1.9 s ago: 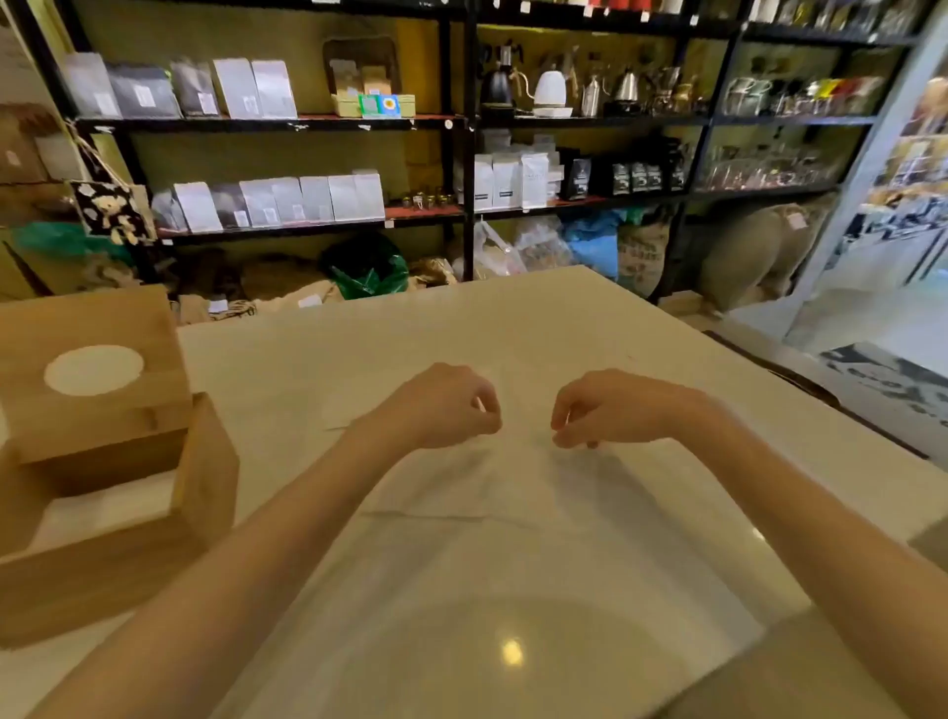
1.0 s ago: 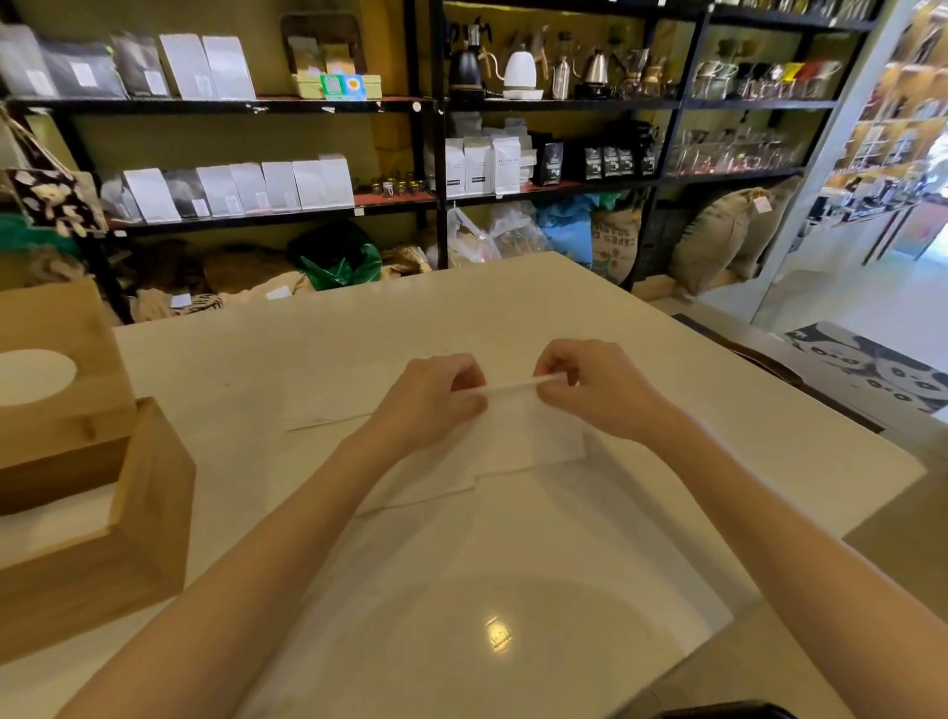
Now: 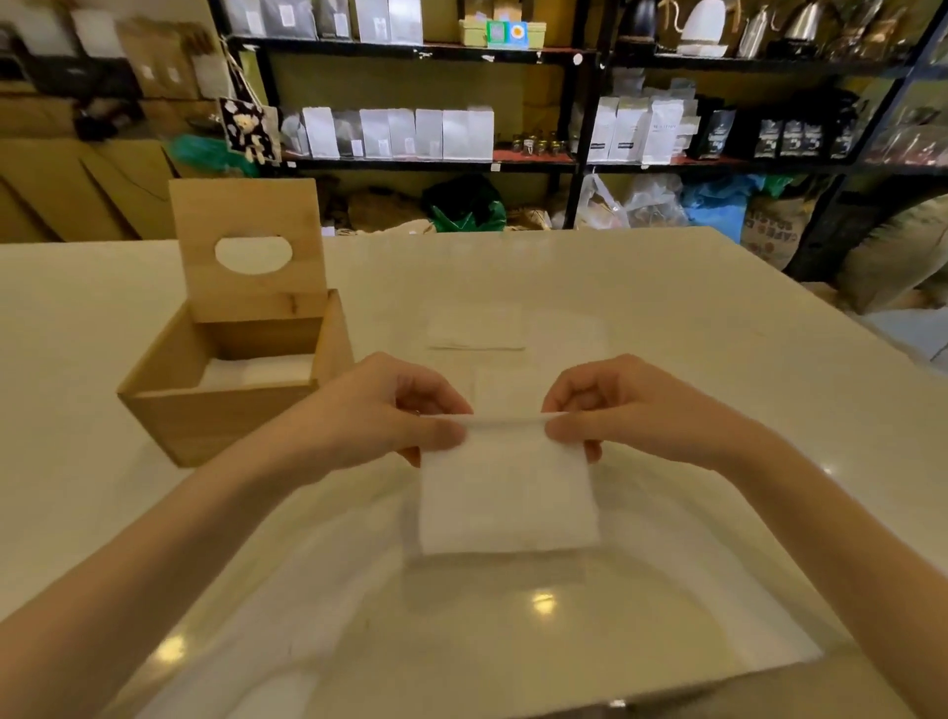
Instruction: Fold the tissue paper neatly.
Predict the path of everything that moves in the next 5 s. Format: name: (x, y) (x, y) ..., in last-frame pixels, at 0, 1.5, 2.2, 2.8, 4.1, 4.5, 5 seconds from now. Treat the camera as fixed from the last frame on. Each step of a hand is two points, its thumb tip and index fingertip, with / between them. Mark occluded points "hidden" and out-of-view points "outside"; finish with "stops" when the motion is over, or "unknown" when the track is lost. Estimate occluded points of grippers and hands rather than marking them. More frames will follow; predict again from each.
white folded tissue: (507, 486) (492, 537) (492, 537) (492, 537) hidden hidden hidden
white folded tissue: (510, 391) (532, 404) (520, 386) (511, 499) (485, 518) stops
left hand: (473, 429)/(484, 422) (502, 371)/(498, 362) (484, 355)/(493, 346) (452, 438)/(457, 446) (527, 384)/(522, 373) (554, 312)/(551, 297) (607, 323)/(626, 311)
right hand: (545, 427)/(546, 431) (568, 381)/(562, 375) (555, 361)/(557, 359) (536, 435)/(531, 433) (571, 377)/(565, 368) (620, 317)/(614, 305) (591, 349)/(610, 352)

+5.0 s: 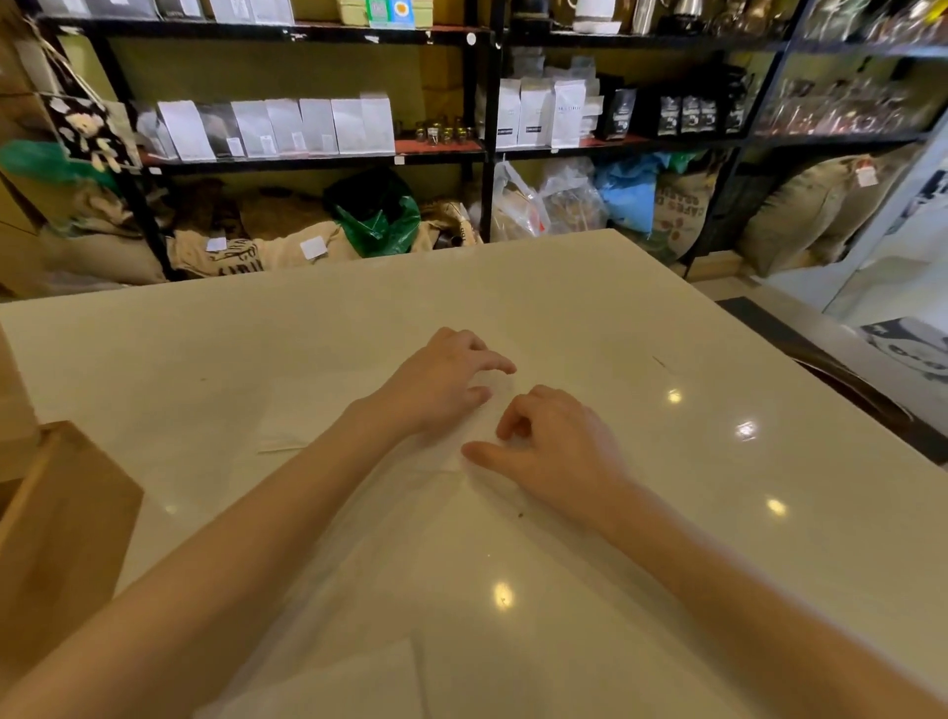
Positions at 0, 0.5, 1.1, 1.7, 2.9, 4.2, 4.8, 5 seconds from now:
white folded tissue: (456, 436) (454, 432) (466, 417) (356, 626) (376, 680) (361, 677) stops
white folded tissue: (304, 414) (304, 414) (304, 414) (304, 414) (304, 414) (357, 410) (349, 436) (322, 463)
left hand: (494, 383)/(517, 363) (495, 389)/(495, 389) (434, 355)/(446, 336) (241, 599)/(261, 580) (262, 710)/(248, 641) (292, 399)/(299, 371) (275, 403)/(289, 390) (249, 419)/(271, 415)
right hand: (468, 438)/(496, 428) (492, 432)/(491, 438) (504, 366)/(499, 368) (384, 536)/(365, 558) (350, 712)/(367, 631) (372, 377)/(373, 364) (379, 393)/(368, 391) (369, 400)/(357, 410)

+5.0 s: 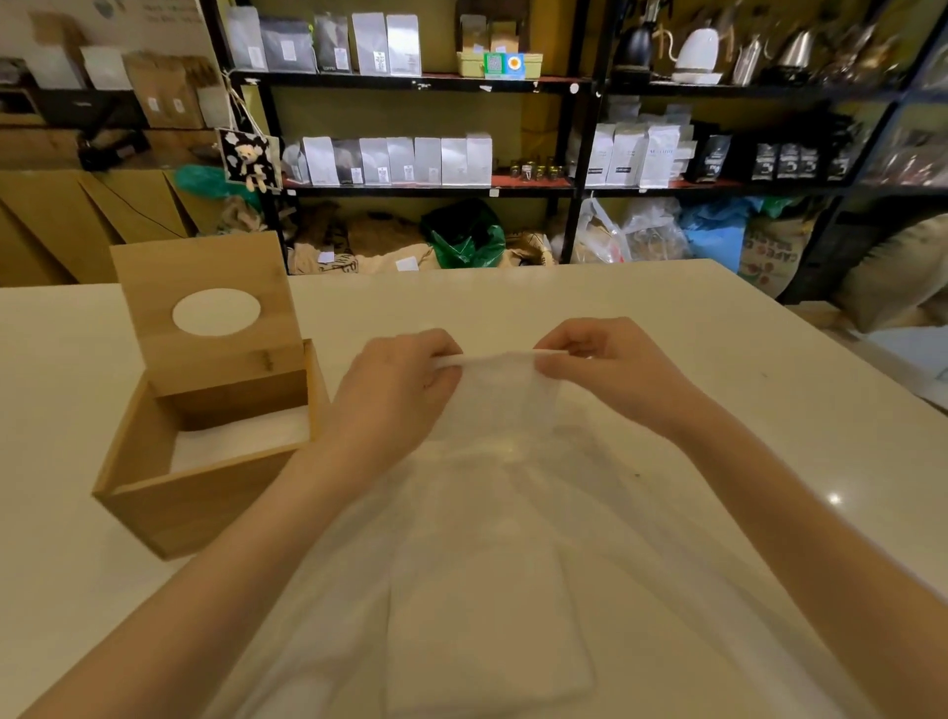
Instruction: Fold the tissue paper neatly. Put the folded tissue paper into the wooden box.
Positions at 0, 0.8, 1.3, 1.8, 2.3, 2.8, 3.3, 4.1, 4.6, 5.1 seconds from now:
white folded tissue: (496, 397) (479, 616) (482, 612) (482, 621) (481, 618) (377, 514) (217, 418) (243, 443) (232, 436) (243, 441)
left hand: (455, 355)/(464, 357) (428, 568)/(439, 575) (436, 559)/(438, 514) (442, 578)/(456, 547) (442, 563)/(445, 556) (335, 486)/(334, 498) (164, 376)/(166, 379) (186, 408)/(183, 418) (189, 410)/(192, 397) (193, 467)/(188, 429)
right hand: (536, 355)/(526, 361) (524, 560)/(520, 557) (522, 552)/(510, 505) (524, 587)/(519, 559) (523, 568)/(506, 546) (414, 465)/(419, 469) (257, 353)/(268, 352) (305, 376)/(308, 388) (269, 388)/(286, 377) (265, 451)/(290, 411)

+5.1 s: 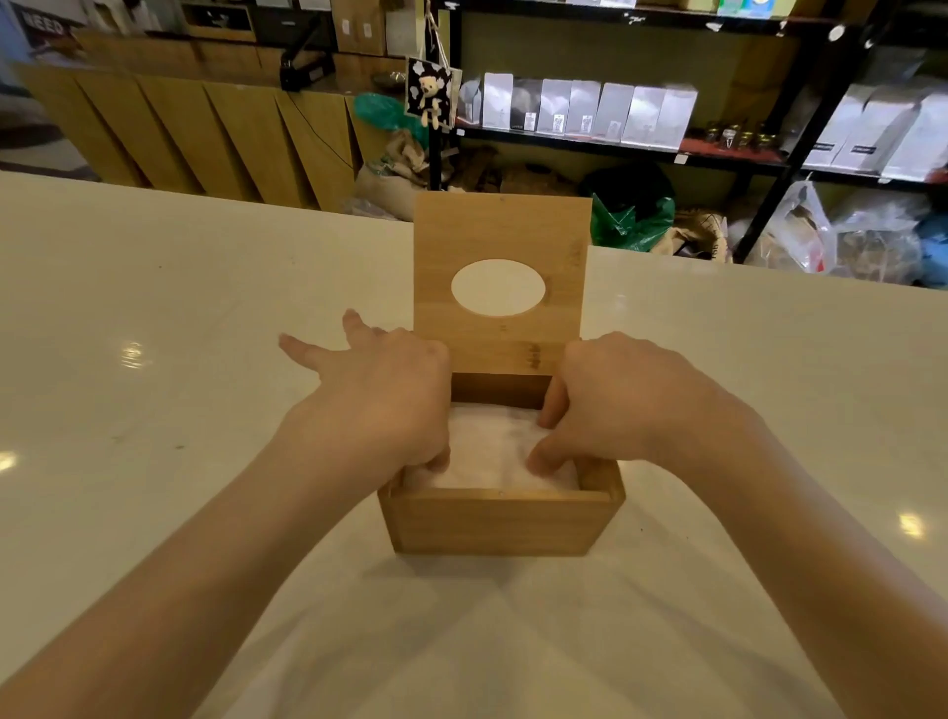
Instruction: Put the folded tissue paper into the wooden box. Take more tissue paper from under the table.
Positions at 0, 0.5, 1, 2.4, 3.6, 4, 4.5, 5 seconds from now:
left hand: (429, 456)/(420, 407) (438, 435)/(421, 415) (528, 353)/(493, 299) outside (517, 702)/(512, 645) (515, 696)/(513, 651) outside outside
right hand: (518, 469)/(534, 418) (507, 449)/(538, 432) (603, 397)/(595, 323) outside (579, 709)/(584, 643) (591, 707)/(595, 670) outside outside

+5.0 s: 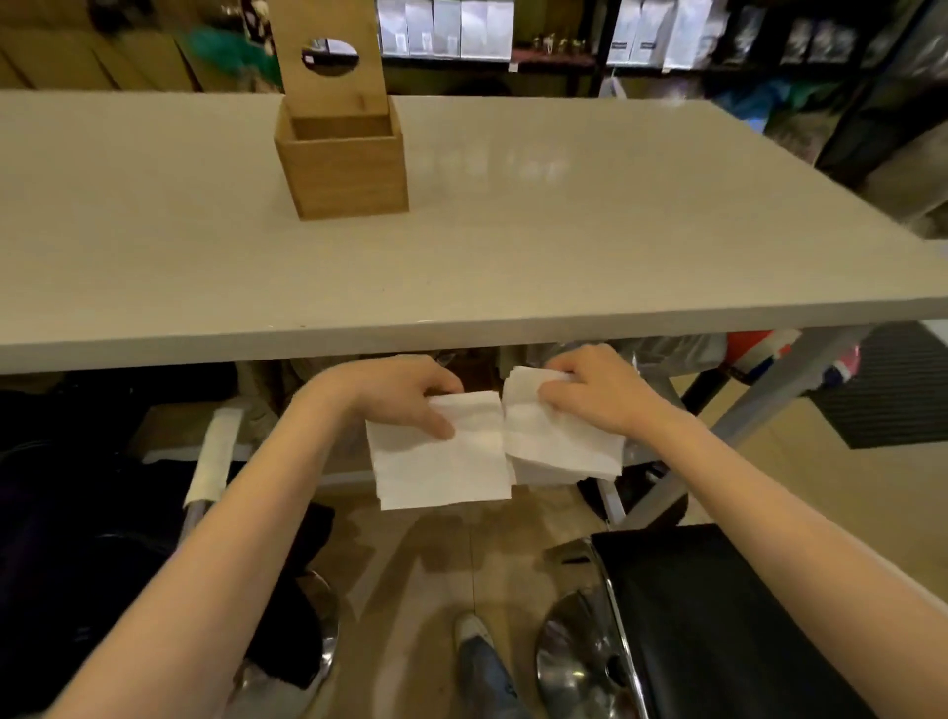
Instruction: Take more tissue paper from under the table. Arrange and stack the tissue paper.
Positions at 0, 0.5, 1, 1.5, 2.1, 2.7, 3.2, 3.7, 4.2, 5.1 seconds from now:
thin stack of white tissues: (440, 451) (415, 279) (420, 237) (435, 277) (435, 277) (435, 277) (435, 277) (435, 277) hidden hidden
thick stack of white tissues: (558, 428) (591, 228) (571, 65) (578, 82) outside outside outside outside outside outside
left hand: (461, 428)/(464, 422) (446, 265)/(451, 265) (437, 230)/(440, 230) (546, 191)/(557, 179) (563, 139)/(557, 147) (500, 72)/(547, 122) (518, 120)/(544, 153) (444, 110)/(470, 132) (382, 187)/(402, 177) (396, 227)/(406, 204)
right hand: (537, 391)/(553, 407) (562, 230)/(589, 243) (529, 156)/(549, 157) (527, 182)/(536, 197) (537, 89)/(522, 102) (529, 116)/(508, 126) (510, 153)/(495, 151) (504, 102)/(486, 121) (448, 191)/(440, 200) (443, 243)/(430, 203)

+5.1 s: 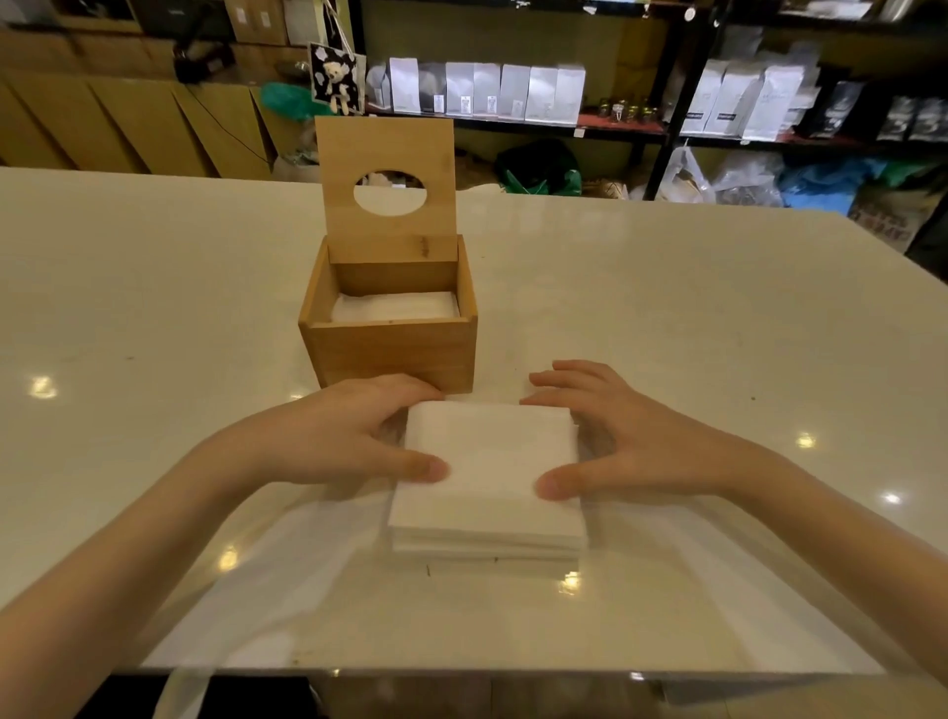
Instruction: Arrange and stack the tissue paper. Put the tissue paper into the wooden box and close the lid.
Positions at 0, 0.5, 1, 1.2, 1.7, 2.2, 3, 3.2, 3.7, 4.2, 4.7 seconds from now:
thick stack of white tissues: (487, 474) (489, 488) (490, 485) (494, 448) (429, 247) (392, 247) (399, 275) (401, 283) (399, 297) (389, 279) (395, 297)
left hand: (459, 466)/(473, 403) (461, 484)/(480, 428) (463, 487)/(466, 440) (461, 466)/(472, 391) (384, 200)/(377, 195) (347, 226)/(333, 232) (358, 256)/(339, 255) (359, 263)/(345, 258) (365, 281)/(346, 272) (377, 282)/(382, 253) (368, 311)/(351, 260)
right hand: (526, 493)/(505, 398) (523, 503)/(516, 440) (527, 493)/(541, 467) (530, 434)/(543, 431) (490, 219)/(472, 243) (420, 215)/(438, 221) (411, 241)/(428, 255) (414, 254)/(436, 264) (419, 258)/(442, 265) (408, 280)/(396, 261) (412, 305)/(419, 273)

